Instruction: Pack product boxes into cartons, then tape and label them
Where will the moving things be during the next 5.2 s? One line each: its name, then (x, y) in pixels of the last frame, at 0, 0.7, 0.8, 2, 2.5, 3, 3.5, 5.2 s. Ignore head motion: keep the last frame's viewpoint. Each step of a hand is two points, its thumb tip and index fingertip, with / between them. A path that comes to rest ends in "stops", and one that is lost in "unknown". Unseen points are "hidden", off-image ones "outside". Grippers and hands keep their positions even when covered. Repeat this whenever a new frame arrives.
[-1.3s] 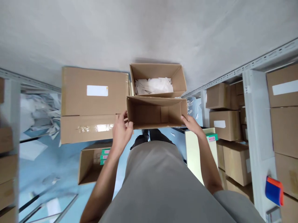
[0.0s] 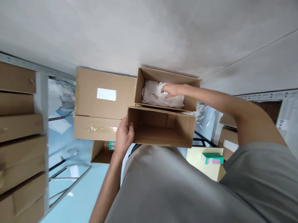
long brown cardboard carton: (161, 127) (158, 123) (157, 124) (158, 131) (158, 133) (172, 164) outside outside
green and pink product box: (212, 159) (212, 159) (212, 159) (212, 159) (212, 159) (212, 159) (212, 159) (228, 165)
bunch of white paper strips: hidden hidden (153, 86) (150, 123) (154, 125) (165, 150) (209, 203) outside
left hand: (131, 122)/(133, 116) (130, 123)/(132, 115) (131, 124)/(132, 115) (134, 122)/(135, 113) (134, 128)/(129, 115) (141, 150)/(140, 140) (203, 185)/(199, 175) (227, 180)/(227, 170)

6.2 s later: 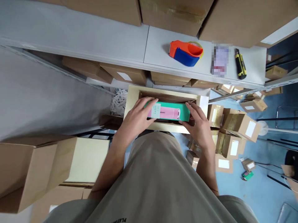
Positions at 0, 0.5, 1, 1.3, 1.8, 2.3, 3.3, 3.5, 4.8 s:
long brown cardboard carton: (168, 110) (168, 110) (152, 123) (77, 161) outside outside outside outside outside
green and pink product box: (169, 111) (164, 116) (152, 122) (102, 152) (43, 203) (40, 200) (40, 200) (40, 200) (39, 208)
bunch of white paper strips: (168, 111) (168, 111) (151, 118) (91, 153) (26, 211) (30, 203) (30, 203) (30, 203) hidden
small bunch of white paper strips: hidden hidden hidden hidden hidden hidden (3, 170) outside (31, 209)
left hand: (152, 116)/(158, 99) (141, 114)/(136, 107) (123, 129)/(123, 130) (71, 178)/(75, 176) outside outside (20, 222)/outside (18, 222)/outside outside
right hand: (182, 120)/(185, 101) (192, 119)/(195, 120) (186, 121)/(187, 123) (129, 132)/(136, 131) (41, 171)/(53, 165) outside outside/(3, 168) outside (43, 169)/(53, 164)

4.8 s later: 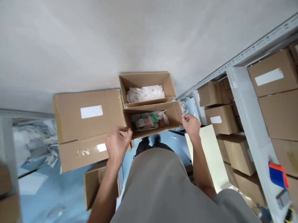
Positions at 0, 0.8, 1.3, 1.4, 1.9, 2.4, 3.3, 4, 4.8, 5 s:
long brown cardboard carton: (153, 118) (213, 152) (228, 168) (228, 167) (225, 167) (225, 165) (219, 164) (217, 162) (219, 164) (219, 164)
green and pink product box: (146, 121) (219, 155) (235, 169) (237, 169) (237, 169) (237, 169) hidden hidden hidden hidden
small bunch of white paper strips: (151, 120) (221, 158) (236, 171) (237, 171) (237, 171) (237, 171) hidden hidden hidden hidden
orange and blue tape dispenser: (278, 175) (278, 175) (278, 175) (278, 175) (278, 175) (278, 175) (278, 175) (278, 175) (276, 170) (270, 175)
left hand: (129, 129)/(126, 131) (211, 142)/(207, 142) (232, 158)/(229, 156) (233, 163)/(231, 159) (226, 167)/(220, 164) (229, 170)/(239, 157) (226, 152)/(223, 151) (225, 150)/(220, 145) (264, 170)/(265, 168) (260, 173)/(258, 171)
right hand: (182, 117)/(183, 119) (235, 179)/(230, 180) (246, 196)/(240, 193) (246, 195)/(243, 192) (247, 199)/(244, 194) (236, 191)/(236, 186) (240, 187)/(234, 185) (238, 184)/(230, 180) (275, 171)/(268, 169) (272, 176)/(257, 171)

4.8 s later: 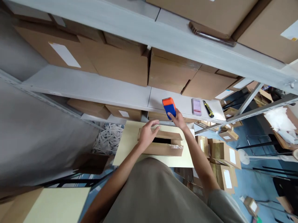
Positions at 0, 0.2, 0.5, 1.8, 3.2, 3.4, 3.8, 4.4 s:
orange and blue tape dispenser: (169, 108) (163, 125) (152, 137) (163, 138) (164, 140) (164, 141) (163, 141) (169, 143)
left hand: (160, 126)/(160, 122) (156, 135)/(155, 134) (145, 144)/(146, 141) (124, 133)/(124, 135) (132, 137)/(129, 140) (134, 136)/(132, 139) (138, 137)/(136, 135) (159, 150)/(152, 131)
right hand: (167, 112)/(169, 112) (160, 129)/(159, 132) (150, 143)/(151, 142) (161, 142)/(171, 142) (161, 143)/(170, 144) (161, 144)/(170, 144) (160, 144)/(170, 145) (167, 148)/(176, 148)

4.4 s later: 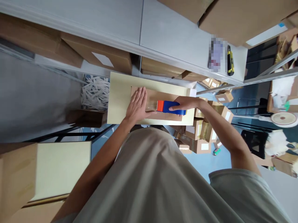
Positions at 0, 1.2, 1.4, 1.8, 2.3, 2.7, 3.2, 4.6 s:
long brown cardboard carton: (157, 104) (150, 104) (150, 105) (155, 104) (156, 107) (155, 99) stops
orange and blue tape dispenser: (171, 107) (189, 106) (190, 102) (187, 102) (190, 107) (183, 116) (178, 121) (179, 132)
left hand: (157, 113)/(147, 90) (152, 107)/(144, 89) (149, 104)/(133, 89) (141, 103)/(131, 102) (136, 102)/(131, 107) (134, 114)/(132, 115) (143, 121)/(143, 123) (174, 130)/(171, 129)
right hand: (168, 113)/(178, 113) (184, 109)/(185, 109) (187, 105)/(189, 107) (181, 105)/(186, 106) (182, 108)/(186, 111) (175, 116)/(178, 119) (172, 125)/(175, 121) (181, 140)/(180, 132)

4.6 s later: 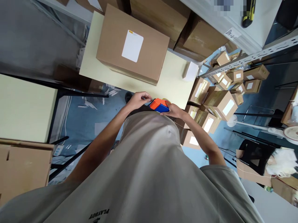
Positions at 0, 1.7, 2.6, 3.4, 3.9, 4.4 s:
long brown cardboard carton: (133, 46) (133, 46) (136, 53) (130, 50) (131, 52) (133, 54)
orange and blue tape dispenser: (160, 105) (172, 92) (172, 97) (162, 75) (128, 86) hidden
left hand: (153, 100)/(150, 99) (150, 79)/(148, 80) (128, 74)/(126, 73) (115, 71)/(111, 60) (146, 58)/(131, 41) (155, 66)/(143, 47)
right hand: (158, 114)/(161, 107) (166, 97)/(171, 92) (171, 99)/(172, 96) (163, 82)/(163, 77) (121, 93)/(121, 91) unknown

